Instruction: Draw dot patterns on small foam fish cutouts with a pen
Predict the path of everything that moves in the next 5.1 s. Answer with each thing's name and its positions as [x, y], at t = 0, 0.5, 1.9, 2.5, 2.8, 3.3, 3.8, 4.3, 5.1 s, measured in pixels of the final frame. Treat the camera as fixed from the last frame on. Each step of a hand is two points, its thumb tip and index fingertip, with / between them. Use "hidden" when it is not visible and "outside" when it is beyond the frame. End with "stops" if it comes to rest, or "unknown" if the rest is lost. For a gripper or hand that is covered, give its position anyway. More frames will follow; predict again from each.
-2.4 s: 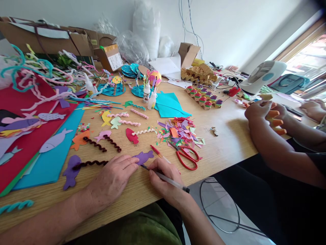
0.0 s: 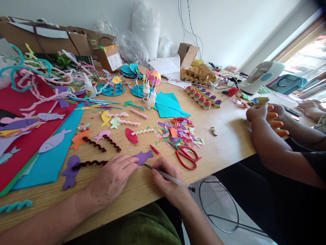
clear pen with black ends: [170, 178] [164, 169] stops
right hand: [155, 170]/[153, 173] [148, 162]/[147, 164] [148, 161]/[144, 162] [148, 161]/[144, 161] stops

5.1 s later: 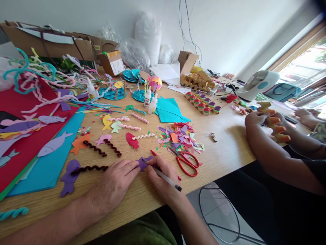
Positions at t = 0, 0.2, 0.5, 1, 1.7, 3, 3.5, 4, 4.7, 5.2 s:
clear pen with black ends: [164, 176] [163, 175] [164, 176] [165, 176] [166, 175] [156, 165] [163, 165] [162, 163] [160, 163] [169, 174]
purple foam fish: [143, 163] [143, 163] [143, 163] [143, 163] [143, 163] [141, 165] [143, 161] [138, 156] [130, 158] [106, 141]
left hand: [129, 173]/[141, 168] [130, 173]/[141, 168] [129, 173]/[141, 169] [130, 173]/[141, 168] [130, 173]/[141, 169] [134, 170]/[137, 165] [133, 167]/[140, 165] [129, 157]/[133, 159] [123, 157]/[120, 156] [97, 140]/[95, 140]
right hand: [150, 166]/[147, 168] [150, 165]/[147, 166] [150, 165]/[148, 167] [151, 166]/[149, 168] [151, 164]/[150, 166] [152, 160]/[145, 161] [156, 162]/[151, 161] [147, 164]/[149, 161] [143, 162]/[144, 157] [158, 165]/[153, 163]

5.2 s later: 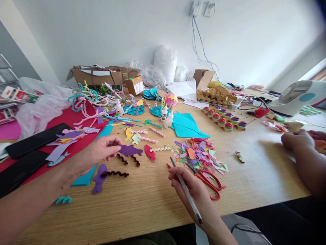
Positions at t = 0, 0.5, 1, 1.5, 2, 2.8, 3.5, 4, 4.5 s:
clear pen with black ends: [186, 190] [190, 198] [186, 197] [184, 198] [176, 193] [174, 193] [173, 193] [174, 194] [176, 195]
purple foam fish: [129, 150] [106, 148] [87, 146] [85, 153] stops
purple foam fish: [72, 133] hidden hidden hidden hidden hidden [70, 126] [81, 131] [90, 145]
right hand: [174, 179]/[169, 175] [179, 184]/[172, 184] [174, 184]/[168, 185] [172, 185]/[167, 187] [169, 190]/[163, 191] stops

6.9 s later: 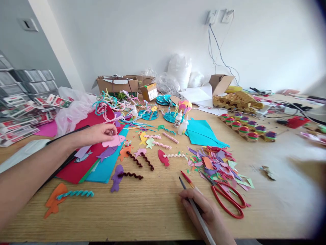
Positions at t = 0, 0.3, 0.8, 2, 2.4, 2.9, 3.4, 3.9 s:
clear pen with black ends: [196, 211] [196, 199] [183, 192] [193, 214] [182, 213] [179, 210] [181, 212] [181, 214]
pink foam fish: [114, 141] [161, 181] [171, 195] [172, 195] [173, 196] [173, 194] [170, 188] [170, 186]
left hand: [116, 140]/[115, 138] [156, 176]/[154, 175] [159, 187]/[158, 192] [170, 199]/[171, 196] [168, 198]/[169, 194] [168, 192]/[164, 195] [161, 195]/[169, 196] [160, 203]/[173, 196]
right hand: [184, 197]/[180, 199] [182, 188]/[180, 179] [177, 185]/[171, 179] [181, 202]/[179, 196] [177, 201]/[173, 197] [174, 197]/[171, 198] stops

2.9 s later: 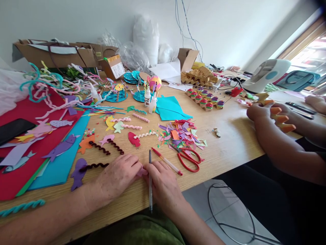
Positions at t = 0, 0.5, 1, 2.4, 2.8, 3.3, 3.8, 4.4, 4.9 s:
clear pen with black ends: [150, 182] [152, 183] [152, 185] [158, 180] stops
pink foam fish: [142, 171] [139, 167] stops
left hand: [140, 170]/[137, 173] [132, 175]/[141, 173] [132, 183]/[144, 172] [129, 182]/[137, 171] stops

